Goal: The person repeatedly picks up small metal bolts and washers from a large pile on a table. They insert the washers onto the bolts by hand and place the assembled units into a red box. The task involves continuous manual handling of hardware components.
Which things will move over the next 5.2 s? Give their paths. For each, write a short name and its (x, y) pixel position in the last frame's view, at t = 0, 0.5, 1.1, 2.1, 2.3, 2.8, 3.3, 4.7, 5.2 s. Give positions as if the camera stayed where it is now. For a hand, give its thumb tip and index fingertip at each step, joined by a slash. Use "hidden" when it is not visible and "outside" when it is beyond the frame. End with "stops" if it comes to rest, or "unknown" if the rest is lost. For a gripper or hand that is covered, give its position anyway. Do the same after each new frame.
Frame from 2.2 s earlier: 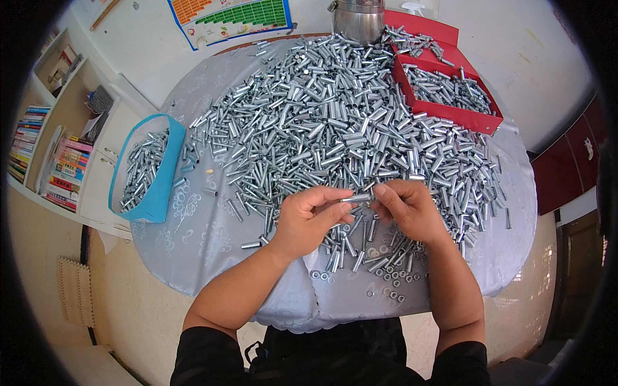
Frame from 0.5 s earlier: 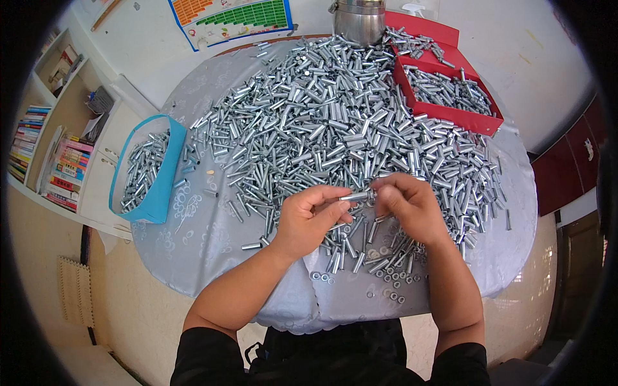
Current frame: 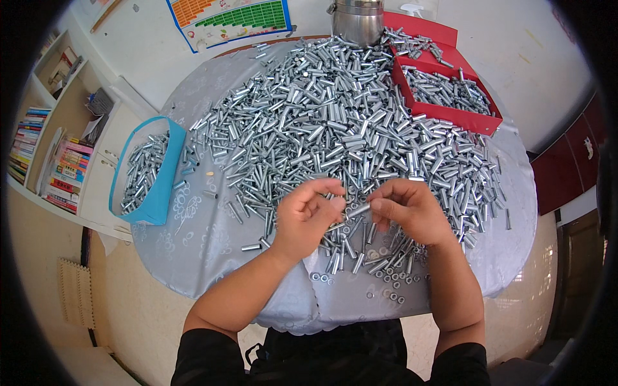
silver threaded bolt: hidden hidden hidden (354, 201) (356, 203) (366, 181) (354, 184) (354, 195) (355, 192)
silver metal sleeve: hidden hidden hidden hidden hidden (385, 189) (382, 177) (361, 195) (358, 192)
left hand: (336, 201)/(338, 183) (323, 189)/(323, 173) (344, 225)/(342, 214) (346, 208)/(344, 199) (345, 208)/(343, 200) (350, 184)/(350, 178) (340, 191)/(343, 183) (352, 204)/(354, 190) (349, 201)/(350, 188)
right hand: (374, 206)/(371, 207) (443, 150)/(429, 139) (416, 161)/(408, 164) (387, 224)/(384, 217) (384, 222)/(383, 214) (392, 196)/(392, 189) (394, 177)/(387, 172) (375, 201)/(376, 199) (398, 227)/(398, 223)

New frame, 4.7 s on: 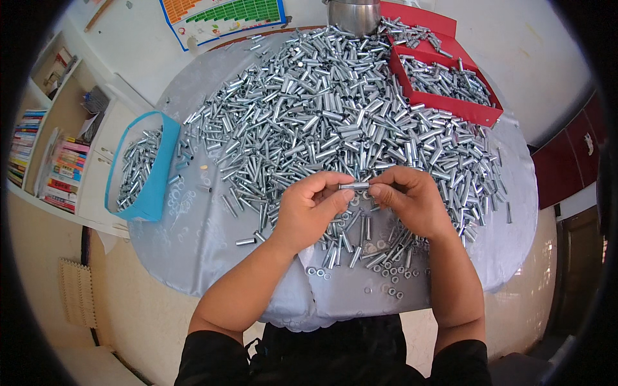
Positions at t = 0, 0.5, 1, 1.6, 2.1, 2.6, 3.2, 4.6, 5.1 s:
silver threaded bolt: (351, 186) (352, 183) (356, 184) (357, 186) (360, 186) (362, 189) (361, 185) (363, 188) (344, 170)
silver metal sleeve: (358, 186) (355, 183) (358, 184) (360, 186) (362, 185) (364, 189) (362, 185) (364, 188) (346, 169)
left hand: (349, 196)/(351, 181) (345, 192)/(347, 179) (348, 194)/(349, 181) (347, 194)/(350, 182) (347, 195)/(351, 183) (351, 198)/(356, 186) (349, 195)/(353, 183) (351, 196)/(356, 184) (334, 181)/(338, 169)
right hand: (373, 192)/(374, 191) (397, 220)/(397, 215) (397, 227)/(406, 219) (391, 213)/(393, 208) (387, 187)/(386, 183) (379, 192)/(381, 177) (396, 219)/(400, 213) (381, 195)/(378, 183) (371, 204)/(362, 197)

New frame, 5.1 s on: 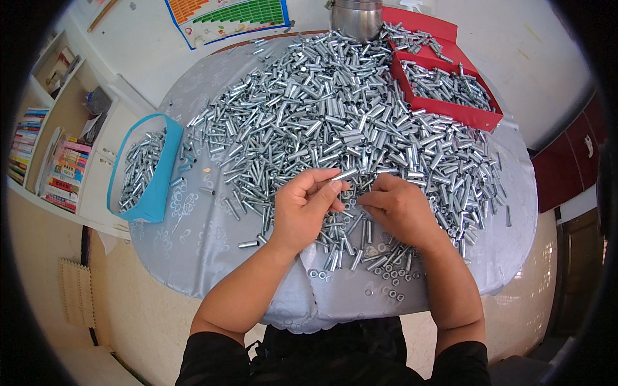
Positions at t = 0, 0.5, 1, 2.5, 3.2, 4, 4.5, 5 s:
silver threaded bolt: (346, 175) (348, 178) (355, 183) (362, 191) (363, 190) (361, 193) (438, 77) hidden
silver metal sleeve: (348, 174) (350, 177) (357, 182) (363, 191) (364, 190) (364, 192) (438, 75) hidden
left hand: (337, 186)/(340, 173) (339, 188)/(342, 176) (342, 193)/(347, 181) (349, 199)/(353, 187) (348, 199)/(353, 187) (350, 204)/(354, 188) (329, 180)/(330, 165) (357, 222)/(358, 205)
right hand: (372, 208)/(363, 202) (375, 214)/(371, 208) (380, 184)/(375, 176) (381, 177)/(379, 197) (382, 185)/(380, 194) (379, 188)/(376, 189) (454, 140)/(432, 126) (431, 148)/(415, 153)

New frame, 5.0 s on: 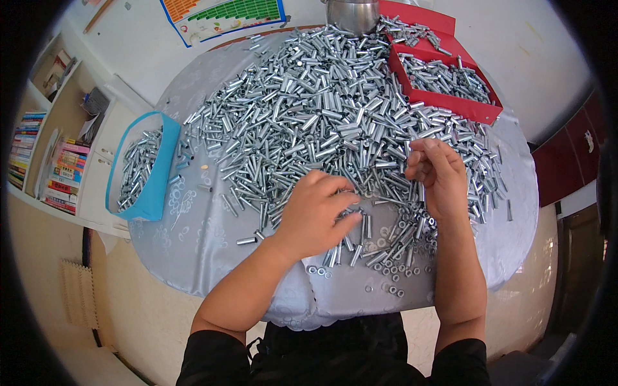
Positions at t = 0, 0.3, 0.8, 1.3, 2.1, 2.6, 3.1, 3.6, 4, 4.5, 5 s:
silver threaded bolt: hidden hidden hidden hidden (357, 180) (352, 186) (352, 182) (341, 168) (345, 172) (350, 178) (356, 180)
silver metal sleeve: hidden hidden hidden hidden hidden (365, 184) (358, 182) (342, 168) (346, 172) (351, 178) (357, 180)
left hand: (355, 217)/(355, 200) (355, 224)/(359, 209) (339, 196)/(348, 191) (350, 212)/(350, 201) (340, 188)/(341, 179) (345, 195)/(348, 180) (345, 190)/(347, 178) (332, 177)/(331, 167) unknown
right hand: (429, 141)/(413, 146) (425, 142)/(413, 147) (390, 217)/(383, 209) (398, 218)/(389, 211) (388, 190)/(387, 182) (382, 191)/(377, 178) (379, 190)/(377, 182) (371, 206)/(362, 202) (374, 213)/(371, 207) (379, 186)/(378, 182) (375, 188)/(378, 181)

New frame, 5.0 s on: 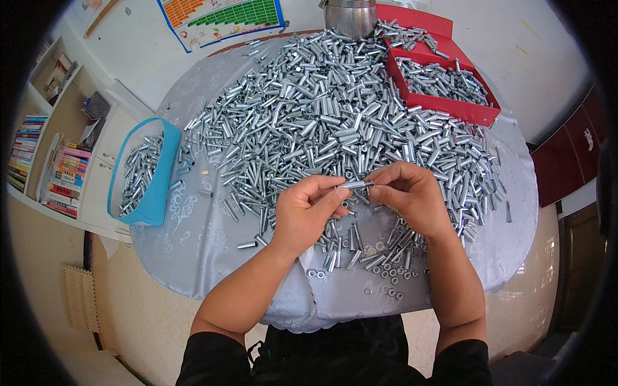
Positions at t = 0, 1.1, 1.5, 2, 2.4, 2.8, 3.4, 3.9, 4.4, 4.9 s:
silver threaded bolt: (354, 184) (354, 181) (356, 182) (357, 184) (356, 185) (359, 188) (348, 176) (340, 170) (343, 174) (352, 183)
silver metal sleeve: (355, 184) (355, 180) (357, 182) (358, 184) (358, 184) (361, 188) (349, 176) (341, 169) (344, 174) (355, 182)
small hex nut: hidden hidden hidden hidden hidden hidden hidden hidden (352, 218) (370, 179)
right hand: (373, 192)/(376, 186) (388, 240)/(394, 234) (388, 238)/(393, 232) (384, 176)/(384, 178) (379, 179)/(379, 180) (377, 186)/(378, 181) (378, 214)/(375, 209) (357, 251)/(357, 237) (360, 227)/(359, 215) (374, 186)/(372, 177)

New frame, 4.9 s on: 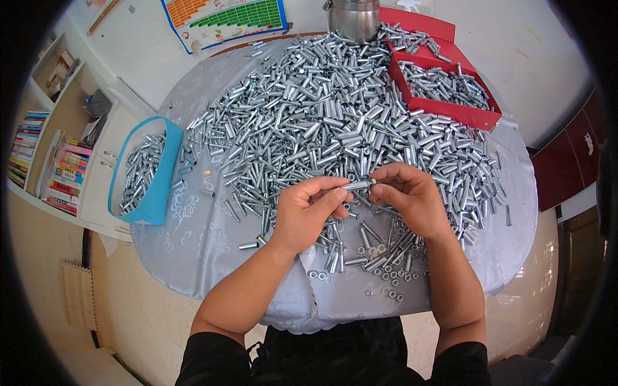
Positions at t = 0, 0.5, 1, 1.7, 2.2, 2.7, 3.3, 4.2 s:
left hand: (341, 193)/(346, 182) (343, 194)/(349, 184) (344, 194)/(350, 184) (343, 194)/(349, 185) (348, 204)/(354, 190) (331, 189)/(325, 163) (318, 179)/(319, 168) (345, 202)/(349, 194)
right hand: (377, 189)/(375, 180) (388, 167)/(380, 187) (386, 175)/(380, 191) (380, 188)/(379, 188) (379, 185)/(378, 192) (381, 207)/(379, 208) (443, 141)/(424, 149) (410, 162)/(405, 169)

